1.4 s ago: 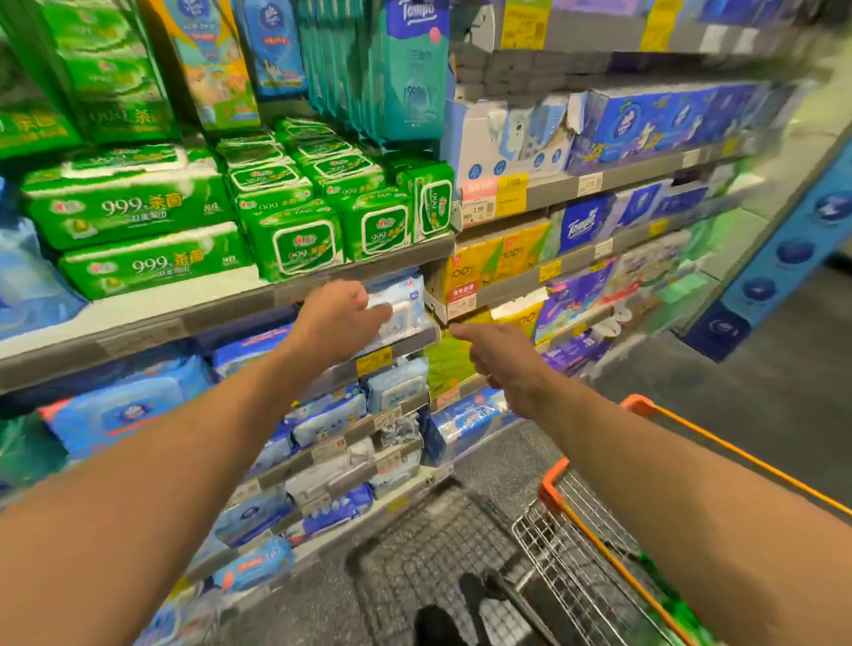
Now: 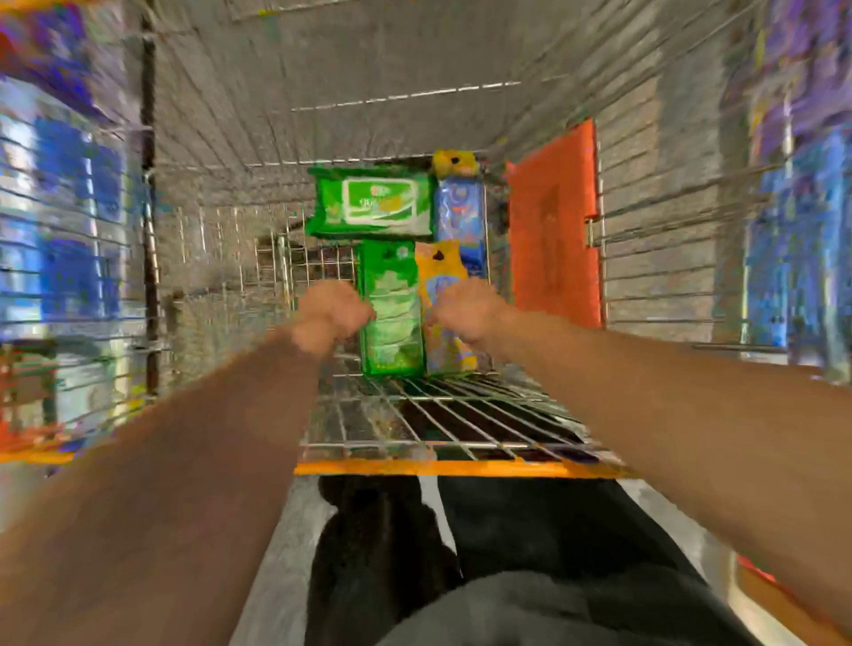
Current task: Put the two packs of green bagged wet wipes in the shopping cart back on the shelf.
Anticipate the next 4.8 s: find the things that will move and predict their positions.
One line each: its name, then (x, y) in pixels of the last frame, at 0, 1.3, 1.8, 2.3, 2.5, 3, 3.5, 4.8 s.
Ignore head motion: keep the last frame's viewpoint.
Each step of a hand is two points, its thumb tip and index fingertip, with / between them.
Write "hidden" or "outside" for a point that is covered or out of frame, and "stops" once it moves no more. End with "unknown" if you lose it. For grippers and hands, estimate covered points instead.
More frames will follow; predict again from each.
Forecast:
tall green wet wipes multipack: (391, 309) (312, 299) (269, 303) (261, 278) (237, 256) outside hidden hidden
tall green wet wipes multipack: hidden (382, 306) (368, 310) (332, 255) (320, 226) (104, 215) hidden hidden
left hand: (371, 308)/(350, 318) (321, 295)/(328, 288) (260, 289)/(283, 294) (242, 256)/(271, 260) (193, 210)/(259, 215) outside unknown
right hand: (435, 300)/(433, 308) (393, 315)/(403, 313) (335, 318)/(397, 302) (327, 238)/(338, 249) (336, 169)/(300, 206) (39, 53)/(15, 168) unknown

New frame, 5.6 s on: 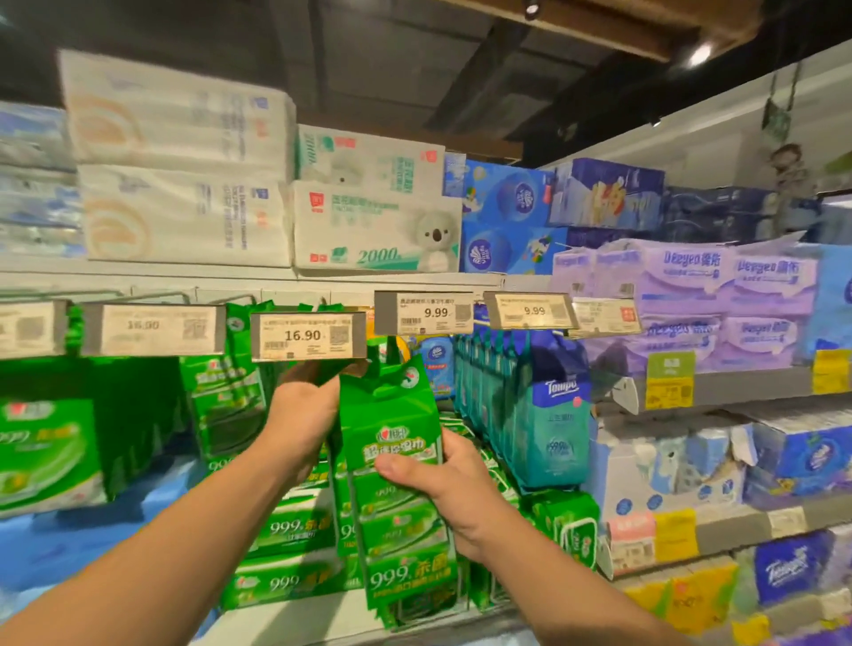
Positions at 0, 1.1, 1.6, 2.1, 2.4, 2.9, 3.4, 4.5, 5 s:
tall green wet wipes multipack: (338, 459) (306, 449) (302, 434) (298, 422) (291, 418) stops
tall green wet wipes multipack: (398, 482) (362, 464) (354, 460) (360, 443) (359, 454) (210, 563) (127, 550) (186, 438) (198, 422)
left hand: (366, 370)/(362, 358) (300, 367)/(316, 346) unknown
right hand: (375, 469)/(383, 443) (346, 455)/(353, 425) (335, 432)/(350, 412) (342, 425)/(356, 410) (329, 416)/(365, 408) (205, 431)/(270, 425) (156, 431)/(178, 430) (186, 337)/(202, 322) unknown

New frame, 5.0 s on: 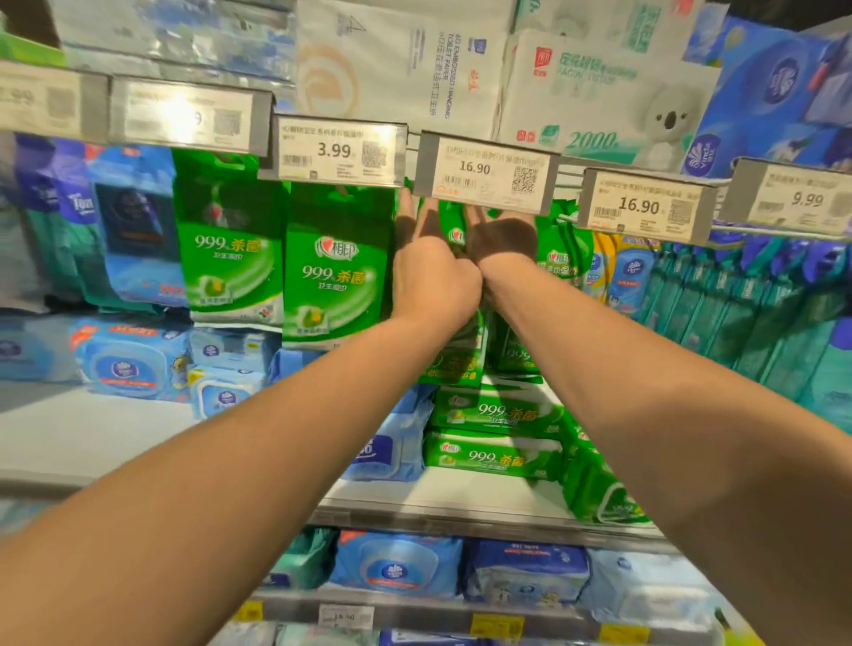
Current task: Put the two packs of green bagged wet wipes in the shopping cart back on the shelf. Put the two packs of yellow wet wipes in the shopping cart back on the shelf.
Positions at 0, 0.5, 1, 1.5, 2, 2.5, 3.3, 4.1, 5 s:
left hand: (454, 257)/(434, 213) (479, 307)/(491, 267) outside/(813, 551) unknown

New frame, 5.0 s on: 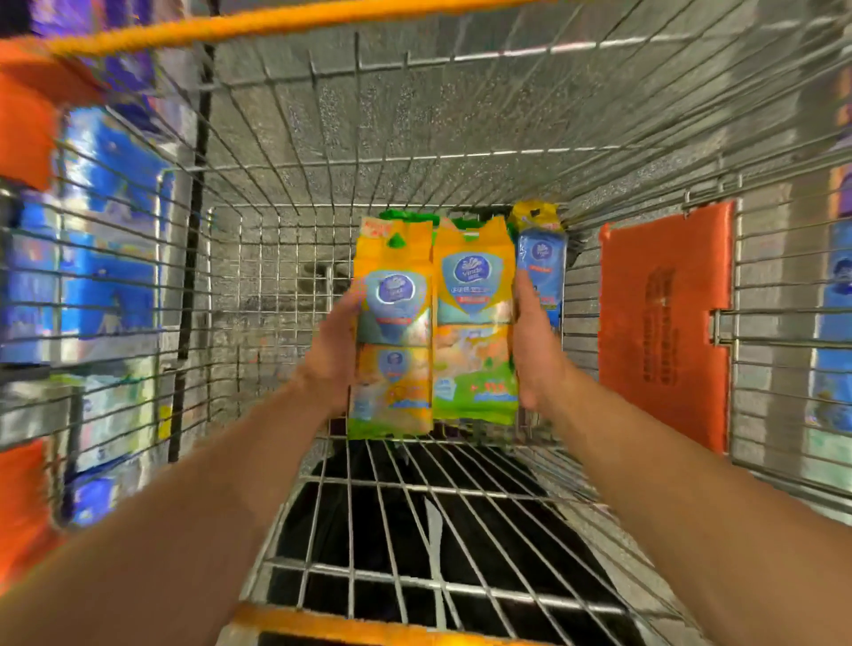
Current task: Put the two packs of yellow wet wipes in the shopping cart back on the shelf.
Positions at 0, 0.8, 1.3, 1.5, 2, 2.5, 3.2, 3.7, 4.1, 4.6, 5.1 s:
yellow wet wipes pack: (475, 322) (357, 468) hidden hidden hidden hidden hidden hidden hidden hidden hidden
right hand: (517, 274)/(456, 289) (372, 343)/(228, 459) unknown

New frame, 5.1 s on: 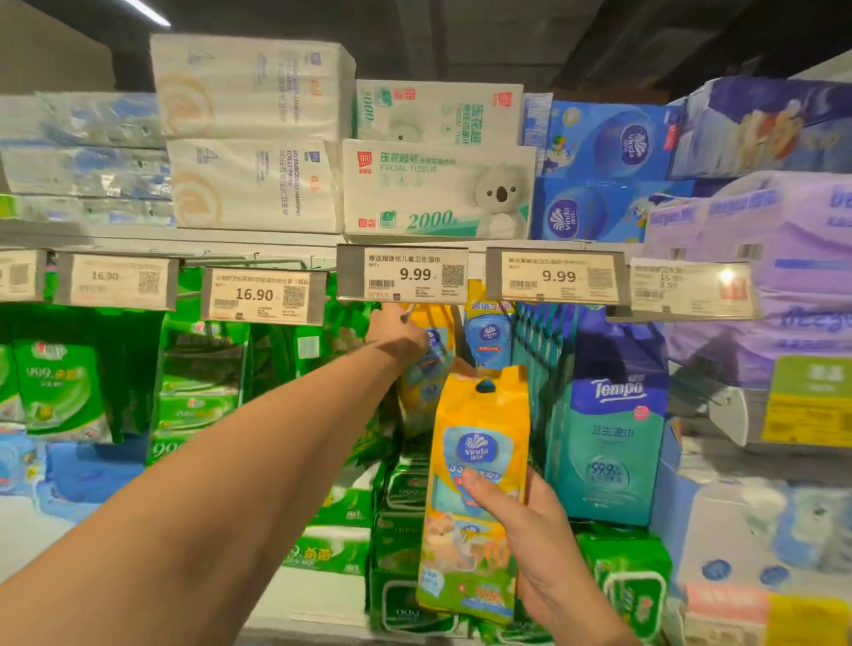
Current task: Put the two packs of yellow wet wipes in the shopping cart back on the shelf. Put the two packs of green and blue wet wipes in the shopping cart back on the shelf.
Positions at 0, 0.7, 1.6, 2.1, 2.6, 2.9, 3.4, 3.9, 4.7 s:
yellow wet wipes pack: (429, 366) (391, 322) hidden hidden hidden hidden hidden hidden hidden
yellow wet wipes pack: (475, 493) (409, 474) (418, 406) (420, 374) (413, 365) stops
left hand: (407, 331)/(397, 317) (387, 376)/(392, 386) (392, 329)/(388, 326) (400, 351)/(387, 364) (432, 502)/(383, 542) outside unknown
right hand: (462, 485)/(466, 452) (390, 439)/(408, 410) (415, 301)/(419, 309) (425, 301)/(440, 304) (469, 472)/(476, 526) outside unknown

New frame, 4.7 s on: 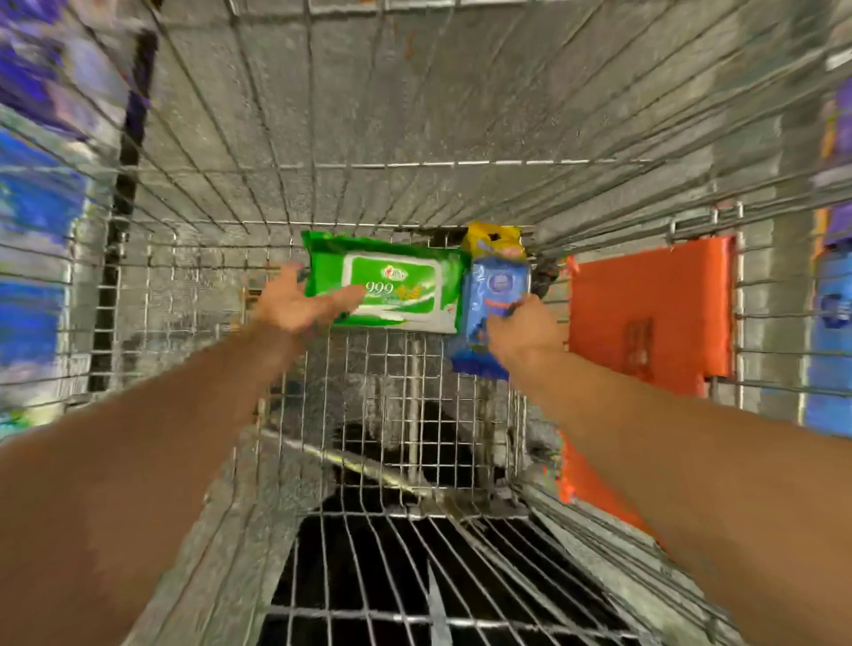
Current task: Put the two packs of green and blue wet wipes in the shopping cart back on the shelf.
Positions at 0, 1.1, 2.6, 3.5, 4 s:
green wipes pack with white lid: (386, 284) (379, 300) hidden hidden hidden
blue wipes pack with yellow top: (490, 301) (486, 321) hidden hidden hidden
left hand: (376, 284)/(319, 277) (380, 290)/(366, 289) unknown
right hand: (489, 320)/(504, 316) (471, 291)/(528, 312) unknown

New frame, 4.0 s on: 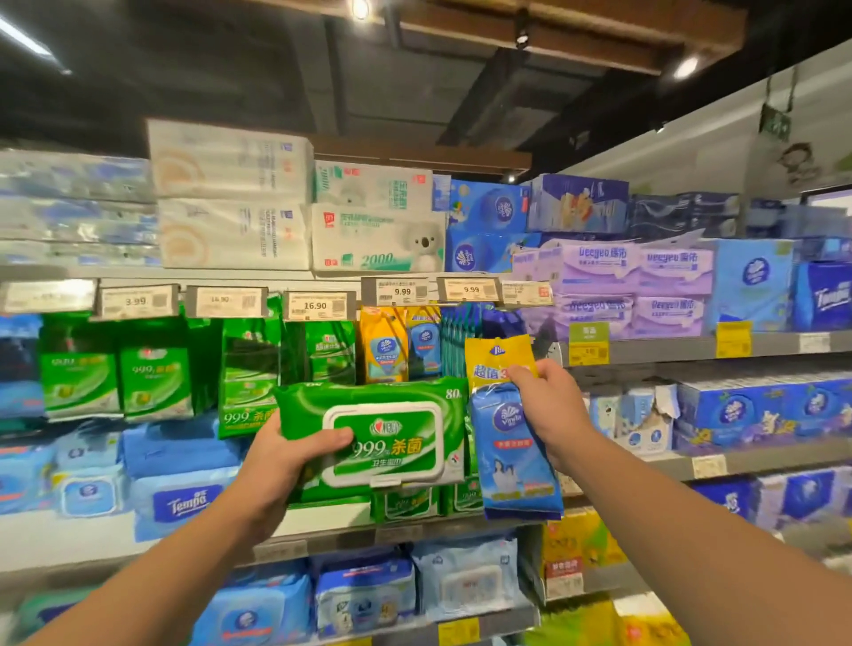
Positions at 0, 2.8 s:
green wipes pack with white lid: (377, 440) (377, 395)
left hand: (357, 462)/(344, 414) (355, 394)/(349, 383)

